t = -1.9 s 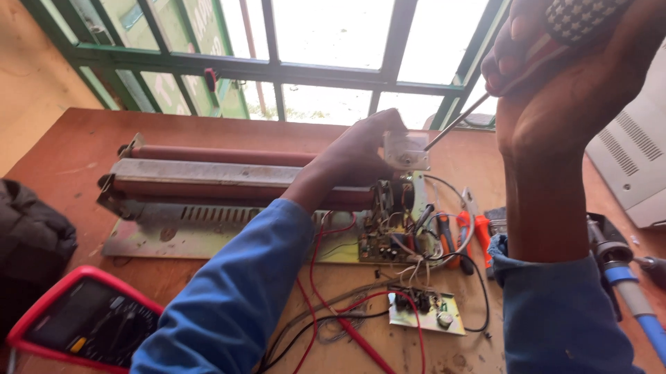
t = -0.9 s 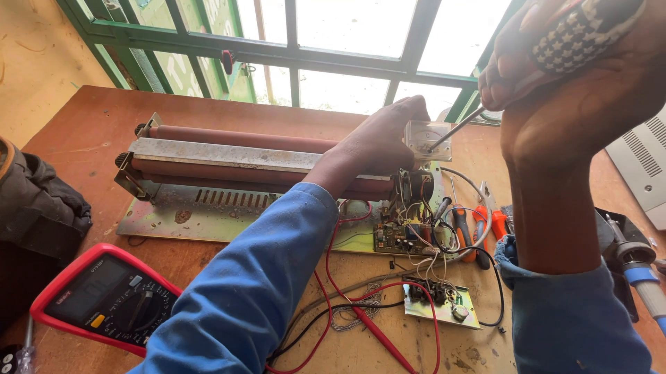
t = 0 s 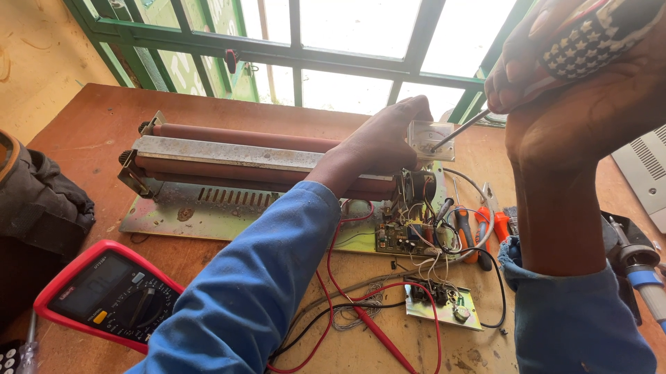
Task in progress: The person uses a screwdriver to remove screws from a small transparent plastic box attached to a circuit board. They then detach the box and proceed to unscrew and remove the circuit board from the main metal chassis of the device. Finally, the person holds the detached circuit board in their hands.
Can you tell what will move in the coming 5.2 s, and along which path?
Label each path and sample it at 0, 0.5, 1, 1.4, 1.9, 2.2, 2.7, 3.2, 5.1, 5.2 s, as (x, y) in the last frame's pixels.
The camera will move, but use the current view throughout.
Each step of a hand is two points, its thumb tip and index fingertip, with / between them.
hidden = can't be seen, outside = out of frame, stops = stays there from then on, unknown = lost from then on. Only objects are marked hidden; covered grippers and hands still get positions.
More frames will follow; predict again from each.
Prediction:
stars-and-stripes handled screwdriver: (536, 83) (532, 87) (536, 85) (541, 78) (497, 75) (493, 85) (530, 104) (537, 105) (576, 112) (548, 110)
right hand: (653, 23)/(548, 65) (643, 30)/(557, 44) (634, 42)/(539, 63) (623, 30)/(544, 61) (627, 9)/(594, 54) (641, 0)/(579, 46) outside/(556, 44) (650, 41)/(567, 49) (645, 39)/(598, 33) (616, 33)/(582, 34)

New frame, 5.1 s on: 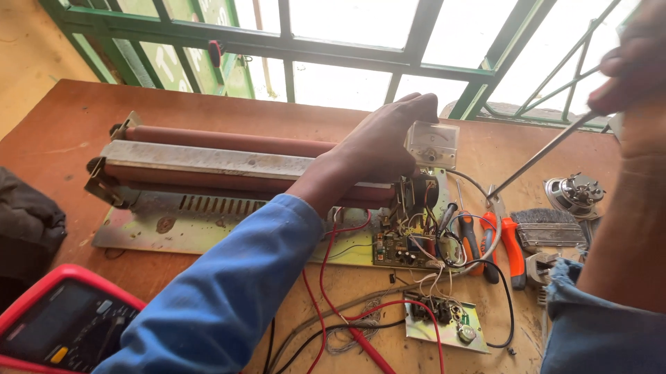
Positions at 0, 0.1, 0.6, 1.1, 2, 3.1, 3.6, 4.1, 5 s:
stars-and-stripes handled screwdriver: (598, 109) (568, 106) (486, 157) (481, 158) (489, 174) hidden hidden hidden hidden
small transparent plastic meter box: (433, 144) (433, 143) (432, 144) (435, 142) (442, 134) hidden hidden hidden hidden
left hand: (407, 165)/(428, 130) (404, 163)/(430, 130) (413, 170)/(431, 124) (430, 159)/(435, 125) (427, 158)/(429, 124) (421, 132)/(428, 110) (204, 228)/(226, 223) outside outside
right hand: outside/(627, 19) (651, 19)/(610, 20) (435, 141)/(458, 102) (427, 152)/(456, 100) (463, 112)/(461, 124) (411, 92)/(416, 98) (214, 112)/(210, 109) outside outside

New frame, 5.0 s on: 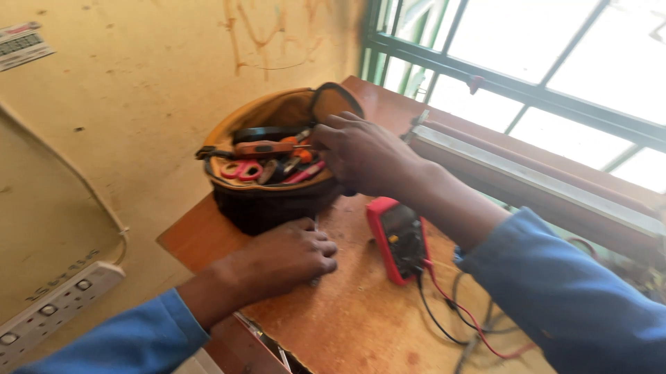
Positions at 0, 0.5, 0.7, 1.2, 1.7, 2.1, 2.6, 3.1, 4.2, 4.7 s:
small clear-handled tester screwdriver: (375, 240) (408, 217) (580, 183) outside outside outside outside outside outside outside
left hand: (320, 273)/(321, 276) (496, 243)/(507, 232) outside outside outside outside outside outside outside outside
right hand: (322, 155)/(319, 151) (462, 180)/(473, 141) (639, 195)/(643, 199) outside outside outside outside outside outside outside

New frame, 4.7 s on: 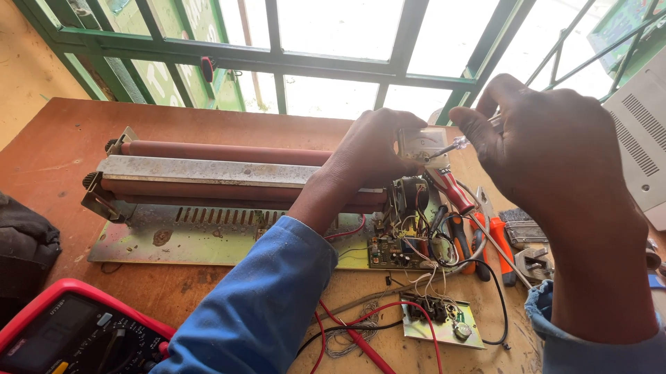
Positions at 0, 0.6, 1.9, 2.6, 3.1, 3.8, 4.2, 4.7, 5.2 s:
small clear-handled tester screwdriver: (473, 135) (464, 123) (462, 108) (467, 101) (470, 100) (473, 99) (466, 99) (466, 102) (461, 123)
left hand: (427, 168)/(425, 136) (425, 166)/(424, 131) (437, 165)/(419, 144) (423, 165)/(422, 136) (428, 160)/(424, 133) (432, 153)/(431, 116) (441, 151)/(427, 119) (421, 165)/(430, 122) (420, 171)/(430, 137)
right hand: (448, 130)/(490, 119) (460, 129)/(467, 121) (464, 113)/(468, 93) (467, 99)/(475, 71) (461, 97)/(465, 95) (453, 87)/(511, 103) (471, 106)/(464, 79) (469, 95)/(485, 98) (453, 119)/(455, 120)

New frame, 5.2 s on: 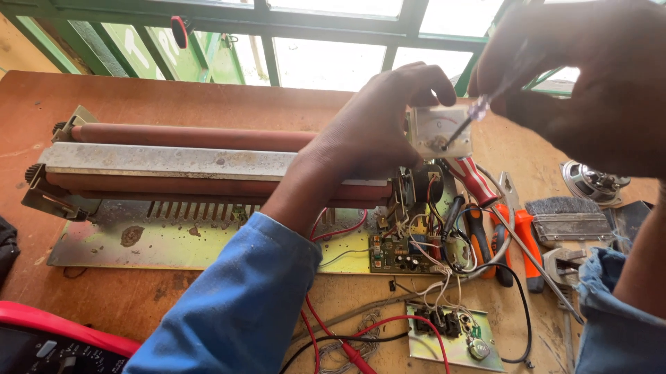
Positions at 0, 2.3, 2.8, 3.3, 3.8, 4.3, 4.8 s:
small clear-handled tester screwdriver: (492, 96) (555, 131) (564, 124) (529, 124) (512, 120) (503, 104) (505, 89)
small transparent plastic meter box: (441, 131) (448, 136) (447, 131) (450, 131) (447, 133) (445, 121) (445, 117)
left hand: (434, 156)/(448, 114) (406, 150)/(418, 119) (403, 144)/(416, 115) (423, 154)/(429, 106) (423, 156)/(431, 107) (433, 140)/(436, 101) (451, 134)/(442, 97)
right hand: (481, 89)/(484, 91) (550, 129)/(577, 115) (575, 126)/(586, 115) (523, 101)/(538, 87) (497, 97)/(538, 89) (495, 84)/(529, 57) (488, 79)/(541, 35)

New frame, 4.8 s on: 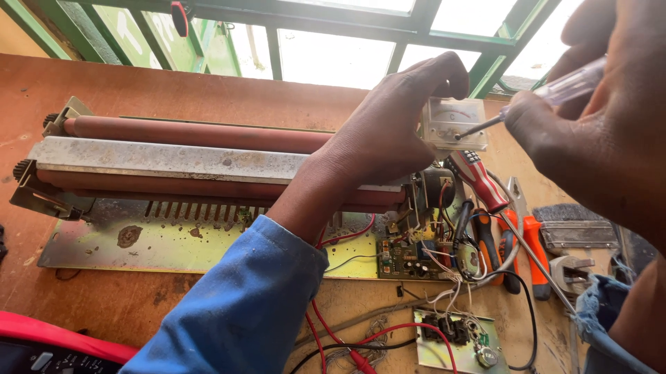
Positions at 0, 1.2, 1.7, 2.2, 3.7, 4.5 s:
stars-and-stripes handled screwdriver: (497, 206) (497, 206) (497, 206) (497, 206) (510, 164) (457, 221)
small clear-handled tester screwdriver: (531, 104) (562, 103) (577, 100) (663, 209) (549, 305) (549, 305)
small transparent plastic meter box: (455, 124) (452, 121) (454, 116) (462, 114) (456, 108) (456, 108)
left hand: (463, 143)/(456, 105) (451, 146)/(455, 113) (454, 144)/(452, 113) (483, 156)/(497, 139) (490, 329)/(487, 274) (468, 313)/(445, 291)
right hand: (504, 88)/(563, 45) (522, 66)/(623, 112) (537, 50)/(659, 132) (622, 188)/(609, 183) (502, 205)/(507, 204) (452, 252)/(454, 220)

